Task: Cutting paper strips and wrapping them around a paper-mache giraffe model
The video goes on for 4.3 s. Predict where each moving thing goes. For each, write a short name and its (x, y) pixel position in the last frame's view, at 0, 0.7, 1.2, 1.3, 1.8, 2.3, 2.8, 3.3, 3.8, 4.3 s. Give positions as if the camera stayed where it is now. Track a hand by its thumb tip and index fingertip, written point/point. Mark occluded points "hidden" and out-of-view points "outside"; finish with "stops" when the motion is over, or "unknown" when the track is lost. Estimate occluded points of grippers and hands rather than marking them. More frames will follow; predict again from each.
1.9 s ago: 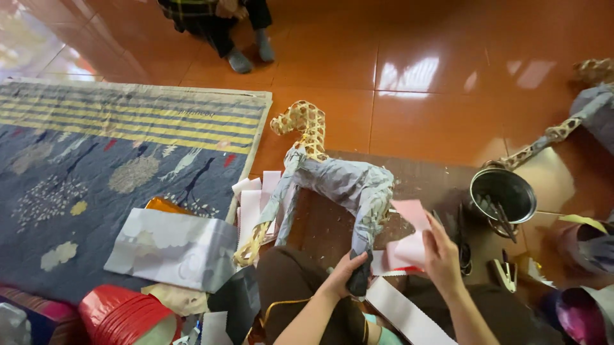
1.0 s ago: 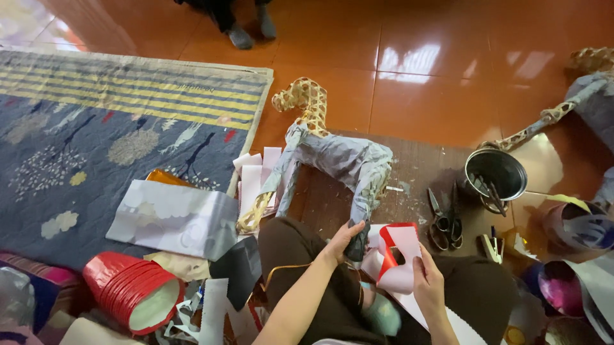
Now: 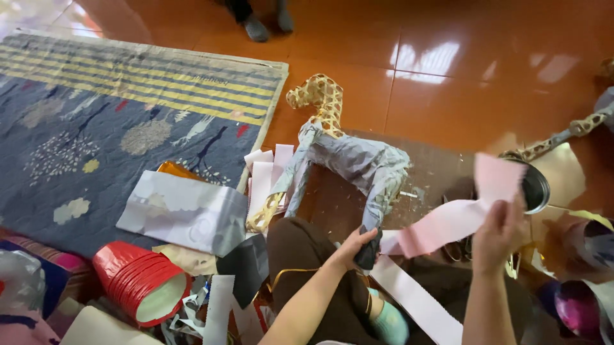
red paper strip with white back: (446, 222) (445, 199) (429, 210) (422, 224) (434, 213) (463, 166) (427, 214) (430, 256) (422, 263) (425, 261)
left hand: (378, 229)/(374, 231) (380, 229)/(378, 231) (380, 229)/(377, 231) (380, 230)/(377, 232) (378, 230)/(374, 232) (380, 229)/(379, 232) (378, 229)/(373, 231) (378, 232)/(374, 235) (372, 225)/(377, 236) (339, 237)/(352, 246)
right hand: (501, 203)/(510, 189) (501, 173)/(513, 156) (456, 193)/(464, 175) (444, 208)/(451, 192) (476, 192)/(483, 174) (512, 96)/(523, 75) (445, 203)/(449, 187) (432, 269)/(432, 254) (418, 280)/(416, 264) (397, 266)/(393, 251)

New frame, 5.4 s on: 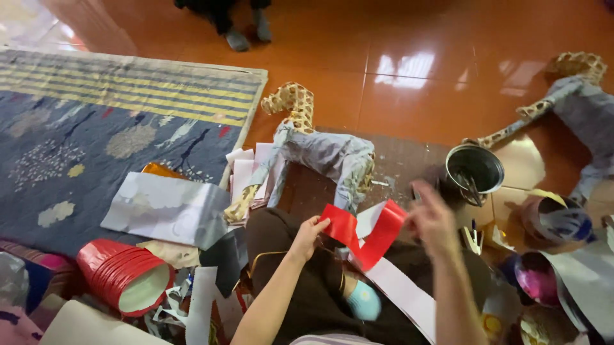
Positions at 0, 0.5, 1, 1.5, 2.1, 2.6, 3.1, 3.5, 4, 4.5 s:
right hand: (414, 209)/(409, 196) (483, 178)/(493, 174) (459, 177)/(463, 166) (395, 224)/(410, 207) (474, 145)/(443, 164) (424, 130)/(417, 164) (377, 94)/(410, 52) (365, 184)/(373, 154) (397, 237)/(401, 226) (391, 242)/(391, 237)

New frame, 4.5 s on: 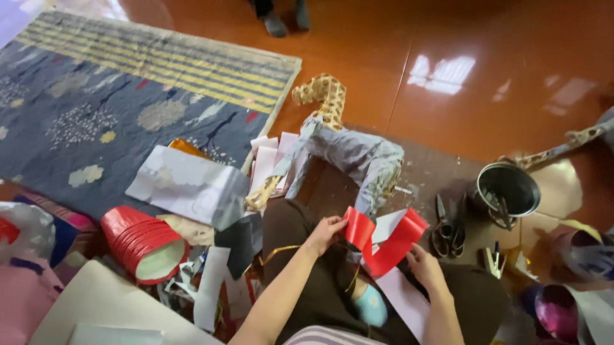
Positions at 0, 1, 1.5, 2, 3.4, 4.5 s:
right hand: (407, 254)/(407, 248) (414, 242)/(415, 232) (466, 129)/(518, 75) (513, 207)/(494, 210) (390, 267)/(387, 265) (499, 187)/(543, 137)

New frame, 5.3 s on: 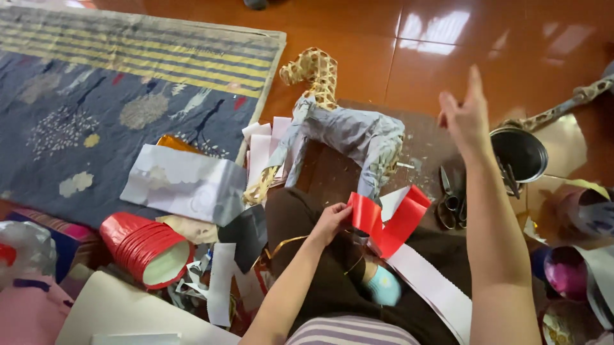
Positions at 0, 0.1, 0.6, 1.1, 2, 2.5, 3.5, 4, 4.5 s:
right hand: (443, 95)/(473, 67) (433, 124)/(454, 96) (390, 260)/(376, 258) (385, 232)/(375, 247) (404, 222)/(394, 227) (562, 159)/(560, 158) (381, 273)/(364, 266) (458, 211)/(455, 178) (532, 165)/(545, 160)

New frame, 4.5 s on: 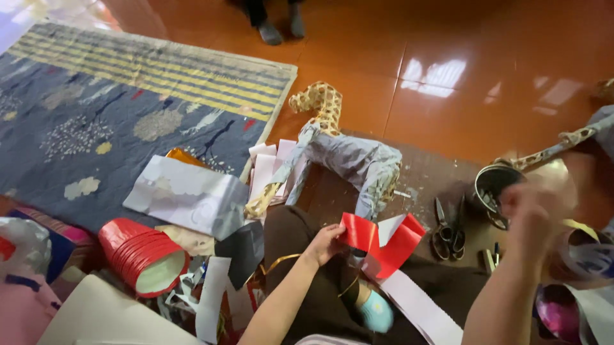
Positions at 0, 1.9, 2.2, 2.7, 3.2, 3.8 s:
right hand: (524, 196)/(536, 192) (568, 156)/(572, 157) (513, 122)/(539, 105) outside/(603, 130) (471, 143)/(472, 122) (361, 275)/(357, 293)

